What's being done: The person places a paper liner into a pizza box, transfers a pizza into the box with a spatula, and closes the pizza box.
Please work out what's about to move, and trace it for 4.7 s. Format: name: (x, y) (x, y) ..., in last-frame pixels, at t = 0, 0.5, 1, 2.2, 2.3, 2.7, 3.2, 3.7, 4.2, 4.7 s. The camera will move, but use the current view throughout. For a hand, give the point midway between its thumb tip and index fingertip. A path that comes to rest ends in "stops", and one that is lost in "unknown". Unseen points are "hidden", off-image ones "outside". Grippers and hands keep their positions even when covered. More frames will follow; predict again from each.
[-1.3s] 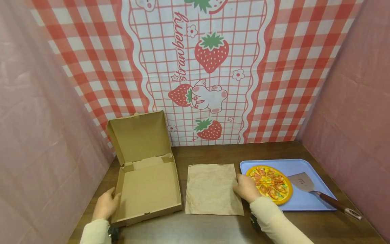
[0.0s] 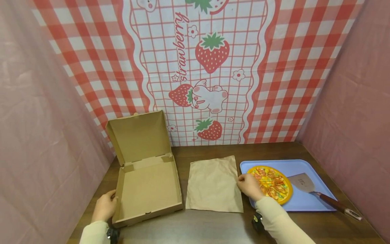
brown paper liner: (213, 185) (216, 182) (212, 174) (171, 174) (169, 174) (163, 178) (159, 181) (154, 182) (152, 182) (151, 183)
right hand: (242, 183) (242, 177) (239, 167) (197, 163) (194, 164) (187, 167) (183, 170) (180, 171) (179, 172) (175, 174)

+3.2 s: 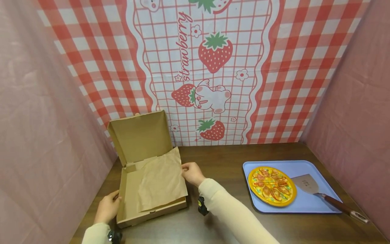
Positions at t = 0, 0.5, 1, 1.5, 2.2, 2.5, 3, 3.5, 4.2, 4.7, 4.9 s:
brown paper liner: (161, 181) (157, 182) (155, 182) (153, 183) stops
right hand: (186, 170) (182, 171) (182, 172) (177, 174) (175, 179) (175, 180) (181, 176) (214, 167) (282, 168) (319, 181) (327, 187)

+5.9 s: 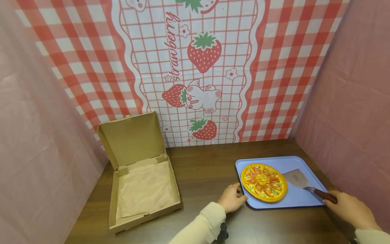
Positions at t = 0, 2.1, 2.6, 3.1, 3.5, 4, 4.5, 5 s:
metal spatula with wooden handle: (308, 188) hidden (317, 194) (313, 194) (311, 195) (293, 190) (289, 189) (288, 188)

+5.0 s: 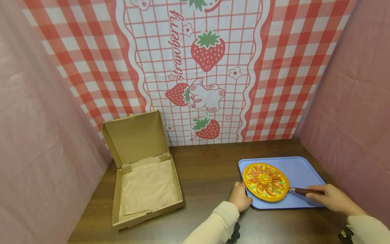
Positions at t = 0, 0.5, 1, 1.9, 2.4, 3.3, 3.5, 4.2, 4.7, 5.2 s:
yellow toy pizza: (266, 182) (266, 182) (268, 181) (268, 171) (253, 164) (206, 161) (197, 162) (170, 171) (155, 178) (150, 185)
metal spatula with wooden handle: (291, 189) (291, 190) (294, 188) (295, 179) (280, 172) (231, 163) (221, 162) (194, 167) (178, 173) (172, 179)
left hand: (252, 189) (252, 188) (251, 188) (248, 189) (219, 181) (136, 183) (125, 188) (119, 197) stops
right hand: (308, 192) (308, 192) (311, 192) (313, 184) (297, 175) (245, 163) (236, 162) (208, 164) (191, 171) (183, 178)

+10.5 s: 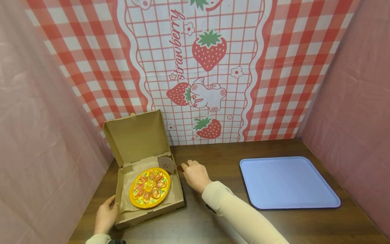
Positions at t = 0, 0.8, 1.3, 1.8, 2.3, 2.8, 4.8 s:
metal spatula with wooden handle: (175, 167) (180, 161) (196, 157) (226, 156) (270, 166) (305, 183) (316, 194)
right hand: (187, 168) (192, 164) (207, 160) (240, 159) (285, 171) (324, 189) (339, 189)

